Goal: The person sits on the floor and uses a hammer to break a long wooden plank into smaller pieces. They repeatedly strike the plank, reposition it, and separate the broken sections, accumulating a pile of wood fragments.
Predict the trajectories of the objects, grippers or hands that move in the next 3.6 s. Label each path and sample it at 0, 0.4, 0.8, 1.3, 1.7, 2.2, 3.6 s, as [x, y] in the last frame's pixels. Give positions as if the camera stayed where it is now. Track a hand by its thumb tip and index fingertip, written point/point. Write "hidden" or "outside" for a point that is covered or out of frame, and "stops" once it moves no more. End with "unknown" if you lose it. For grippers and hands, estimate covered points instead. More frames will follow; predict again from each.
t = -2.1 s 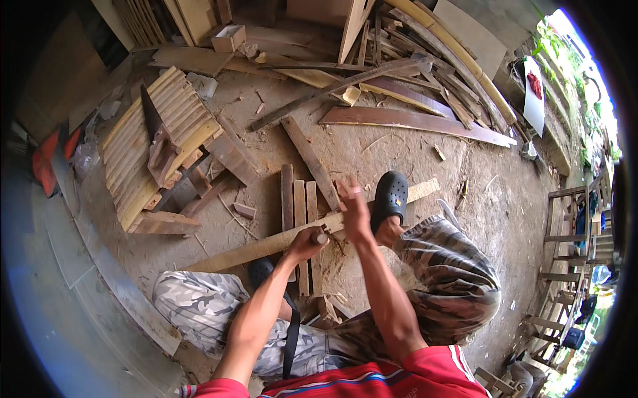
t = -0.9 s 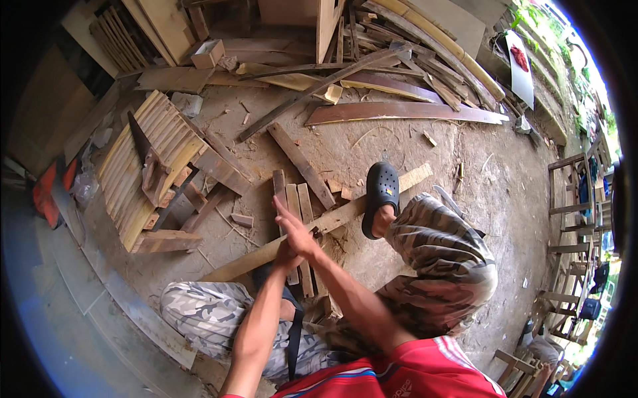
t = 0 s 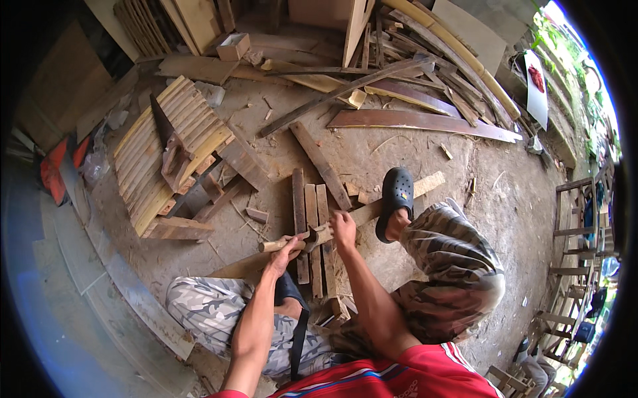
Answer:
claw hammer with wooden handle: [289, 243] [290, 253] [296, 271] [299, 274] [309, 262] [352, 269] [349, 257]
left hand: [296, 238]/[296, 239] [289, 242]/[291, 249] [299, 254]/[301, 266] [305, 257]/[307, 269] [320, 250]/[318, 261] [355, 274]/[348, 267] [254, 256]/[257, 267]
right hand: [336, 214]/[332, 213] [328, 235]/[323, 244] [329, 249]/[328, 257] [343, 204]/[347, 191] [328, 220]/[329, 220] [348, 277]/[352, 263] [357, 260]/[360, 257]

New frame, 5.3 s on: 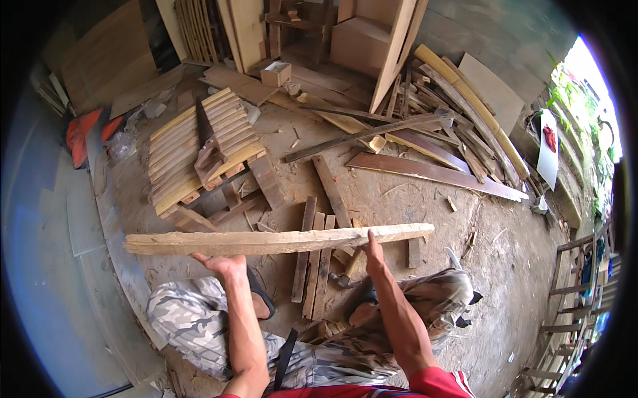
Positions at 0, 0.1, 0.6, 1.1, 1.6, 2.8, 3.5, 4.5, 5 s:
long pale wooden plank: [294, 241] [296, 239] [316, 223] [350, 209] [378, 201] [304, 46] [293, 185] [316, 138] [290, 150]
left hand: [191, 252]/[203, 230] [190, 252]/[200, 229] [179, 258]/[189, 238] [204, 253]/[216, 248] [230, 241]/[239, 246] [248, 156]/[227, 146] [200, 136]/[193, 128] [322, 174]/[308, 172] [340, 171]/[305, 163]
right hand: [372, 231]/[365, 240] [371, 229]/[363, 241] [357, 203]/[352, 205] [369, 203]/[361, 197] [423, 189]/[396, 180] [297, 51]/[330, 63] [347, 206]/[370, 194] [306, 144]/[331, 135] [269, 142]/[292, 129]

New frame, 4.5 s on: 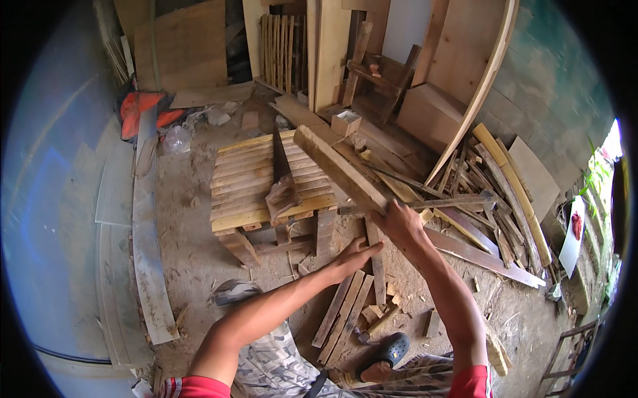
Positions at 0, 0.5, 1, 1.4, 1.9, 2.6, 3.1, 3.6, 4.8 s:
long pale wooden plank: [391, 216] [370, 221] [380, 242] [370, 250] [365, 254] [360, 255] [360, 252] stops
hand saw with brown handle: [282, 174] [282, 174] [282, 174] [282, 174] [282, 174] [282, 174] [284, 172] [309, 180] [309, 179]
left hand: [382, 246]/[364, 237] [393, 244]/[360, 227] [382, 230]/[376, 235] [356, 223]/[329, 208] [358, 217]/[334, 189] [359, 217]/[334, 182] [302, 211]/[296, 194] [327, 222]/[326, 208] [325, 223]/[324, 207]
right hand: [373, 214]/[394, 210] [338, 201]/[359, 194] [374, 252]/[391, 238] [362, 258]/[383, 248] [362, 272]/[386, 261] [367, 258]/[362, 263] [370, 255]/[358, 263] [373, 254]/[360, 263] [372, 255]/[369, 252]

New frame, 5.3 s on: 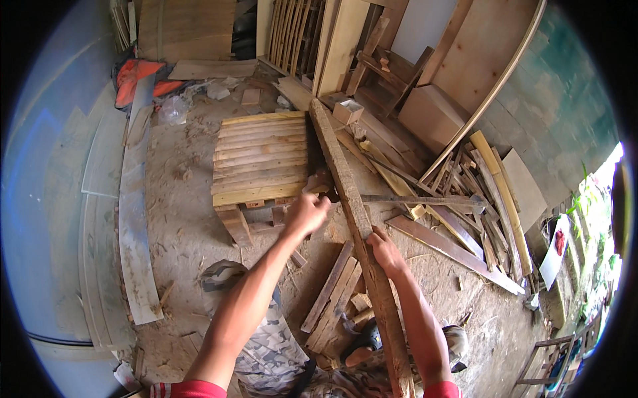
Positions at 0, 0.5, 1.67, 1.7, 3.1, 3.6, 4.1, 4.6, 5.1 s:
long pale wooden plank: [363, 241] [365, 235] [365, 243] [366, 243] [332, 188] [294, 198] [304, 186] [358, 144] [429, 157]
left hand: [330, 202]/[322, 210] [348, 218]/[362, 221] [346, 217]/[367, 219] [346, 217]/[367, 219] [241, 184]/[254, 164] [232, 189]/[247, 167] [245, 157]/[264, 142] [345, 125]/[354, 129] [443, 139]/[429, 147]
right hand: [371, 239]/[370, 227] [372, 238]/[369, 227] [371, 242]/[368, 234] [372, 244]/[369, 236] [395, 274]/[397, 266] [397, 252]/[404, 246] [395, 265]/[399, 263] [395, 277]/[400, 271] [392, 269]/[398, 264]

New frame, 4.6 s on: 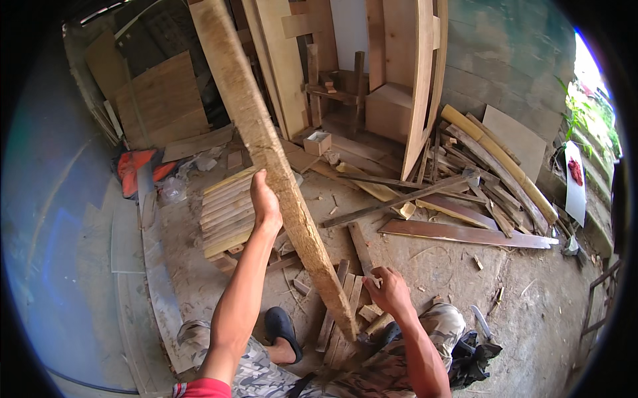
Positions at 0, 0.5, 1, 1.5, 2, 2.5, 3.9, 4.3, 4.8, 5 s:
long pale wooden plank: [279, 179] [342, 163] [309, 169] [237, 250] [245, 272] [262, 241] [278, 209] stops
hand saw with brown handle: [270, 200] [270, 200] [270, 200] [270, 200] [282, 216] [352, 205] [342, 211] [329, 217] [312, 229] [313, 227]
left hand: [259, 170]/[274, 168] [344, 141]/[343, 153] [323, 152]/[311, 152] [255, 218]/[241, 224] [232, 276]/[236, 277] [268, 224]/[257, 221] [295, 198]/[293, 191] [294, 195]/[291, 192] stops
right hand: [365, 280]/[373, 274] [359, 274]/[368, 268] [342, 268]/[351, 262] [286, 239]/[291, 244] [290, 232]/[287, 235] [360, 238]/[355, 232] [371, 278]/[371, 268] [358, 283]/[357, 271] [338, 288]/[338, 280] [343, 289]/[342, 282]

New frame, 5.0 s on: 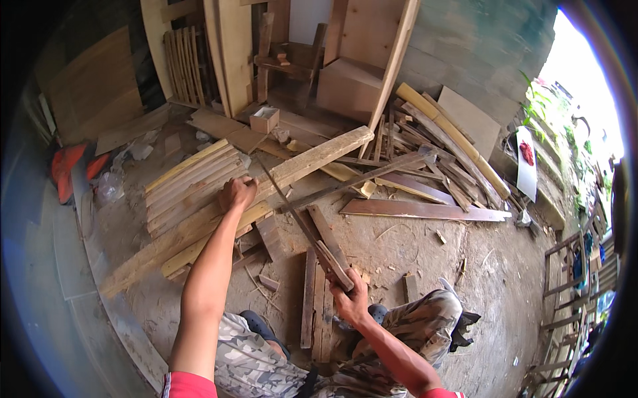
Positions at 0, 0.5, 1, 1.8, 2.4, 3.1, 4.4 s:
hand saw with brown handle: [304, 227] [324, 231] [334, 226] [350, 199] [311, 208] [304, 238] [332, 227]
left hand: [257, 180]/[251, 181] [253, 179]/[250, 183] [251, 178]/[246, 182] [244, 182]/[238, 184] [251, 181]/[245, 182] [256, 178]/[251, 179] [267, 203]/[249, 182]
right hand: [335, 287]/[333, 279] [334, 288]/[334, 280] [321, 284]/[329, 261] [312, 286]/[318, 260] [310, 279]/[318, 254] [342, 280]/[350, 255] [339, 289]/[346, 264]

